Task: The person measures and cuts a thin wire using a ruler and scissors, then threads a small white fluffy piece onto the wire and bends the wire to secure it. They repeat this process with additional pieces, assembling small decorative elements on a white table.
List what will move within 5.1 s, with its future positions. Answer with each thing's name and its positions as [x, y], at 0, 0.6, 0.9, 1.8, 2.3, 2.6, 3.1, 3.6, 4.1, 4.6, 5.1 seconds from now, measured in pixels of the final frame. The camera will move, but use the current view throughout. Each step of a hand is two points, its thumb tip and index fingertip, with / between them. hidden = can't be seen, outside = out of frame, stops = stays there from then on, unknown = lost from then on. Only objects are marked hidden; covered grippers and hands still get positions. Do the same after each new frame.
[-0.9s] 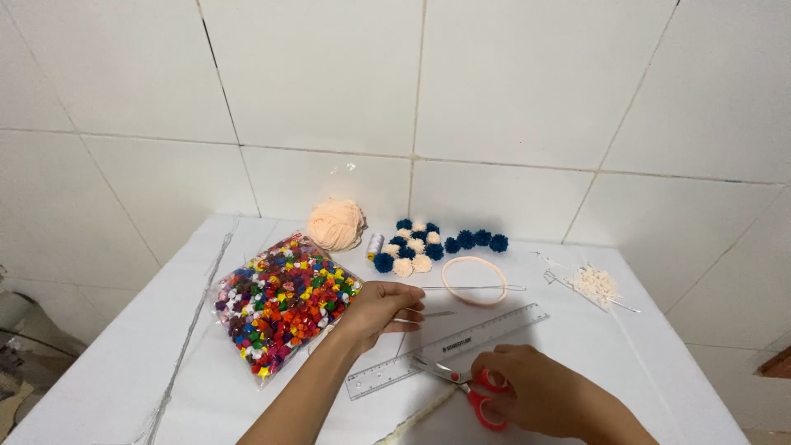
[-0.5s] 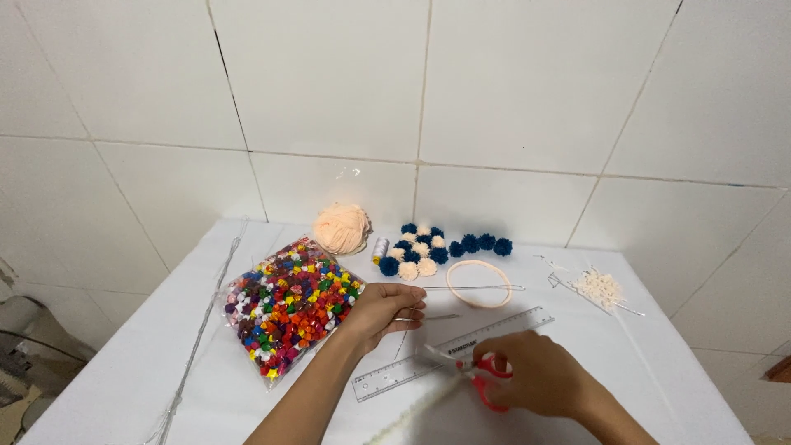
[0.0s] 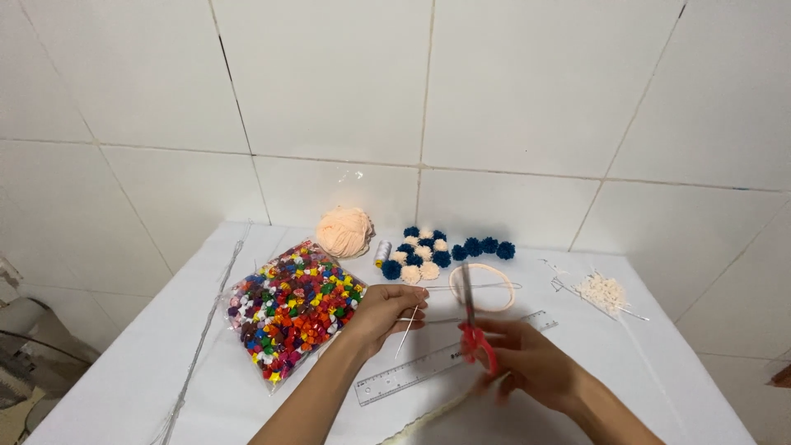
red-handled scissors: [473, 329] [460, 329] [454, 324] [455, 329] [458, 329] [455, 328] [468, 327] [491, 375] [492, 385] stops
long thin looped wire: [472, 287] [463, 282] [442, 320] [492, 321] [505, 323] [518, 329] [560, 358] [601, 362] [617, 365] [568, 357] [573, 358]
thin silver needle: [407, 331] [409, 330] [404, 347] hidden hidden hidden [399, 347] [414, 329] [435, 332] [438, 320] [441, 319]
left hand: [421, 295]/[427, 298] [424, 293]/[431, 295] [428, 299]/[436, 304] [432, 308]/[438, 308] [434, 312]/[441, 309] [433, 312]/[442, 309] [437, 301]/[441, 302] [431, 293]/[439, 289] [436, 291]/[438, 284] [437, 294]/[438, 291] [430, 288]/[431, 290]
right hand: [475, 342]/[461, 328] [461, 314]/[454, 344] [445, 323]/[446, 339] [441, 335]/[438, 337] [447, 330]/[442, 341] [446, 332]/[444, 345] [453, 342]/[459, 326] [499, 389]/[508, 375] [496, 382]/[487, 363] [445, 332]/[441, 337] [465, 318]/[458, 323]

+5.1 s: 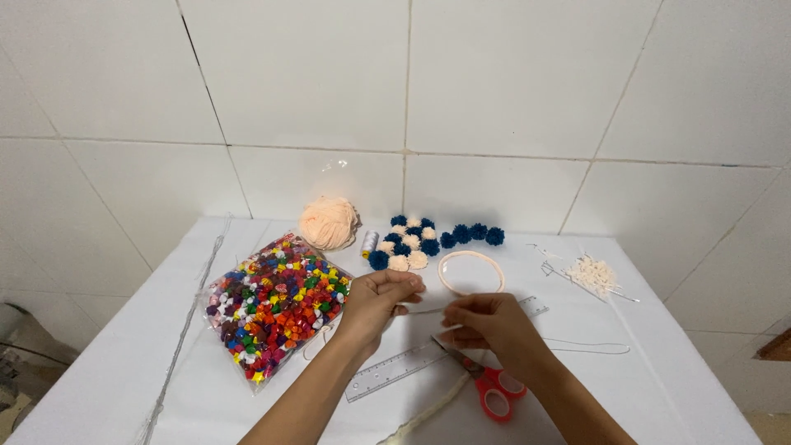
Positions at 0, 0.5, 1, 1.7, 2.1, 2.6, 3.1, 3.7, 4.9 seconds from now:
thin silver needle: [428, 311] [479, 281] [486, 273] [431, 341] [490, 281] [483, 279] [477, 277] [462, 272] [406, 284]
left hand: [415, 280]/[417, 282] [439, 303]/[439, 303] [439, 309]/[442, 307] [438, 308]/[437, 304] [436, 304]/[436, 288] [435, 312]/[438, 302] [430, 306]/[433, 298] [426, 298]/[426, 295] [387, 275]/[390, 275]
right hand: [452, 309]/[446, 314] [480, 282]/[469, 284] [475, 284]/[465, 285] [454, 298]/[444, 298] [465, 289]/[456, 292] [455, 295]/[448, 297] [458, 291]/[451, 289] [457, 294]/[450, 296] [451, 312]/[442, 325]

